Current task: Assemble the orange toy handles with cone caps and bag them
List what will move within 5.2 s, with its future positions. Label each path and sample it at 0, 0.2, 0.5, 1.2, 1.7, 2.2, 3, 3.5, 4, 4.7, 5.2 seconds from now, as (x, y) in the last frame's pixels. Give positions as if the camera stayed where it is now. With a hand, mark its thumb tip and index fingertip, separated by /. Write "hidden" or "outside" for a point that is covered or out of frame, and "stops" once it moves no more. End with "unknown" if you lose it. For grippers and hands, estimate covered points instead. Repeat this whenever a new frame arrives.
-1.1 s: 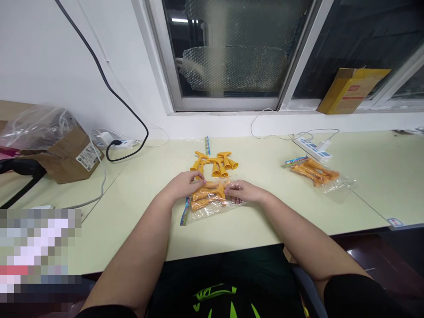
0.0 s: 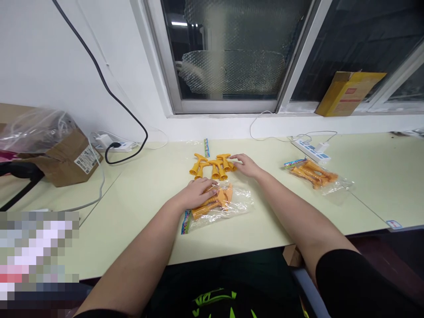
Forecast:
clear plastic bag with colorful header: (217, 205) (218, 202) (217, 197) (209, 194) (207, 200) (201, 198) (202, 198) (202, 197) (203, 200) (211, 219) (216, 198)
orange toy handle with cone cap: (226, 162) (226, 162) (226, 162) (234, 155) (254, 185) (253, 174) (243, 187) hidden hidden hidden hidden
left hand: (217, 191)/(218, 187) (214, 185)/(214, 188) (212, 183)/(215, 181) (229, 201)/(244, 194) (239, 206)/(244, 209) (234, 199)/(237, 201) (244, 204)/(248, 210) (246, 203)/(250, 209) (241, 196)/(246, 196) (216, 184)/(213, 186) (209, 167)/(204, 170)
right hand: (234, 163)/(229, 159) (229, 162)/(228, 163) (227, 158)/(226, 152) (238, 148)/(237, 149) (260, 178)/(255, 176) (261, 170)/(257, 169) (246, 196)/(241, 194) (233, 207)/(227, 204) unknown

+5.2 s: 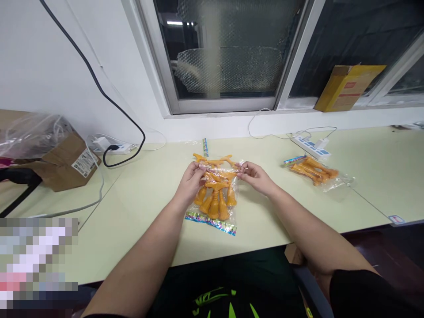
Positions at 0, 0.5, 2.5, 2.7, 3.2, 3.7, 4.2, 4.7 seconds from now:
clear plastic bag with colorful header: (215, 198) (222, 189) (275, 154) stops
clear plastic bag with colorful header: (195, 148) (195, 148) (189, 151) (191, 153) (194, 155) (210, 158) (219, 164) (200, 170)
orange toy handle with cone cap: (231, 163) (231, 163) (231, 163) (231, 163) (225, 168) (235, 167) (248, 159) (251, 155)
left hand: (208, 167)/(203, 170) (206, 167)/(201, 167) (181, 165)/(179, 161) (186, 169)/(185, 163) (202, 168)/(200, 166) (228, 172)/(224, 171) (210, 173)/(215, 170) (202, 185)/(197, 186)
right hand: (238, 175)/(242, 175) (245, 166)/(252, 153) (257, 166)/(262, 156) (239, 176)/(238, 163) (231, 184)/(228, 169) (231, 185)/(230, 171) (244, 178)/(243, 169) (252, 175)/(251, 168)

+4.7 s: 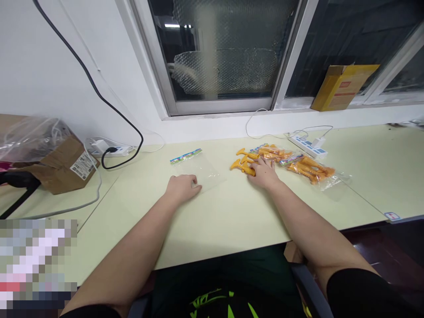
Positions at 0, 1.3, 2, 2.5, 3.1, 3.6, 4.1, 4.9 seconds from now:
clear plastic bag with colorful header: (197, 170) (193, 175) (193, 179) (190, 181) (188, 182) (187, 182) (190, 178) (187, 173)
orange toy handle with cone cap: hidden (216, 184) (217, 179) (209, 174) (201, 171) (194, 170) (195, 168) (190, 164)
orange toy handle with cone cap: hidden (255, 169) (255, 169) (255, 169) (255, 169) (255, 169) (247, 167) (234, 175)
left hand: (200, 185)/(195, 186) (206, 182)/(205, 185) (216, 187)/(216, 190) (216, 186)/(218, 188) (218, 187)/(219, 188) (218, 188)/(218, 189) (208, 179)/(207, 182) (201, 176)/(208, 174)
right hand: (249, 175)/(249, 168) (223, 185)/(220, 182) (219, 181)/(221, 174) (217, 178)/(218, 176) (217, 190)/(215, 189) (216, 188)/(209, 185) (250, 172)/(248, 169) (239, 184)/(235, 180)

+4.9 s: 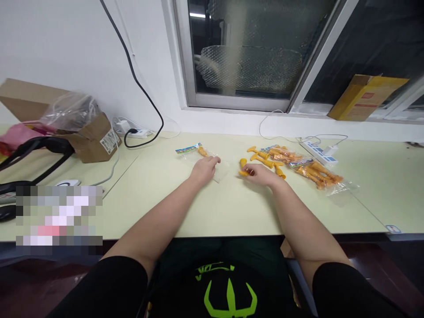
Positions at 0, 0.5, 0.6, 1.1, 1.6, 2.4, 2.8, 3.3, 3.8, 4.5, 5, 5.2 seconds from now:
clear plastic bag with colorful header: (201, 161) (201, 160) (200, 160) (208, 160) (214, 163) (217, 166) (217, 165) (217, 166) (215, 164) stops
orange toy handle with cone cap: (203, 153) (203, 153) (203, 151) (213, 158) (221, 157) stops
orange toy handle with cone cap: (245, 168) (231, 164) (231, 169) (231, 167) (217, 160) (217, 155) (217, 155) (217, 155) (217, 154) (218, 156) stops
orange toy handle with cone cap: (263, 161) (263, 161) (263, 161) (263, 161) (263, 161) (259, 158) (254, 161) (256, 157) (237, 168) (233, 173) (216, 163) (213, 162)
left hand: (213, 166)/(220, 165) (216, 167)/(221, 162) (214, 166)/(220, 159) (223, 173)/(236, 164) (230, 179)/(242, 170) (221, 176)/(231, 168) (222, 172)/(230, 167) (222, 173)/(229, 166) (219, 173)/(228, 157) (223, 175)/(238, 169) (225, 178)/(241, 170) (228, 181)/(245, 175)
right hand: (247, 178)/(244, 174) (239, 169)/(238, 167) (237, 169)/(237, 167) (229, 167)/(228, 167) (225, 173)/(224, 167) (261, 162)/(262, 155) (253, 170)/(254, 165) (252, 155)/(250, 157) (241, 174)/(235, 172) (234, 178)/(225, 176) (229, 171)/(227, 170) (225, 175)/(224, 172)

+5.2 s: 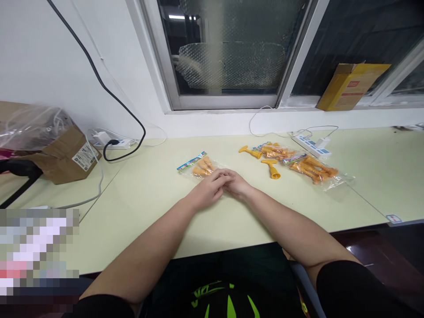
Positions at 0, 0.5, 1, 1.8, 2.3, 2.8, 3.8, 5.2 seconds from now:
orange toy handle with cone cap: (199, 171) (198, 167) (196, 166) (196, 165) (195, 165) (194, 163) hidden hidden
orange toy handle with cone cap: (272, 169) (272, 169) (271, 167) (237, 179) (227, 173) (221, 172) (213, 165) (211, 167)
left hand: (220, 187)/(237, 180) (220, 186)/(235, 184) (211, 181)/(219, 184) (213, 182)/(220, 175) (213, 180)/(220, 168) (213, 178)/(222, 171) (218, 181)/(226, 178) (223, 191)/(233, 192)
right hand: (216, 181)/(216, 178) (218, 184)/(214, 180) (264, 163)/(266, 160) (238, 171)/(242, 173) (228, 174)/(228, 174) (224, 174)/(221, 172) (220, 182)/(220, 181) (217, 180)/(217, 166)

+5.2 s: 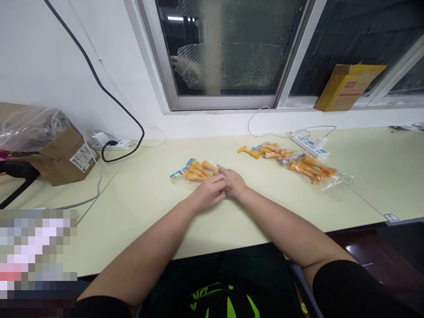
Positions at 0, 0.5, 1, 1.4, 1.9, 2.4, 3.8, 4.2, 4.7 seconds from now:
clear plastic bag with colorful header: (196, 174) (201, 179) (201, 183) (202, 185) stops
orange toy handle with cone cap: (209, 167) (209, 168) (208, 174) (208, 174) (206, 175) (206, 175) (211, 175) (208, 174) (207, 174)
left hand: (222, 191)/(232, 192) (184, 168)/(179, 162) (195, 170)/(190, 174) (190, 170)/(188, 170) (194, 167)/(196, 169) (197, 171)/(198, 170) (202, 168)/(200, 170) (200, 170)/(196, 167) (199, 171)/(198, 168)
right hand: (216, 180)/(216, 166) (220, 177)/(217, 170) (220, 177)/(221, 167) (218, 175)/(219, 173) (218, 178)/(218, 172) (216, 177)/(219, 172) (214, 182)/(218, 172) (214, 187)/(223, 175) (214, 195)/(210, 183)

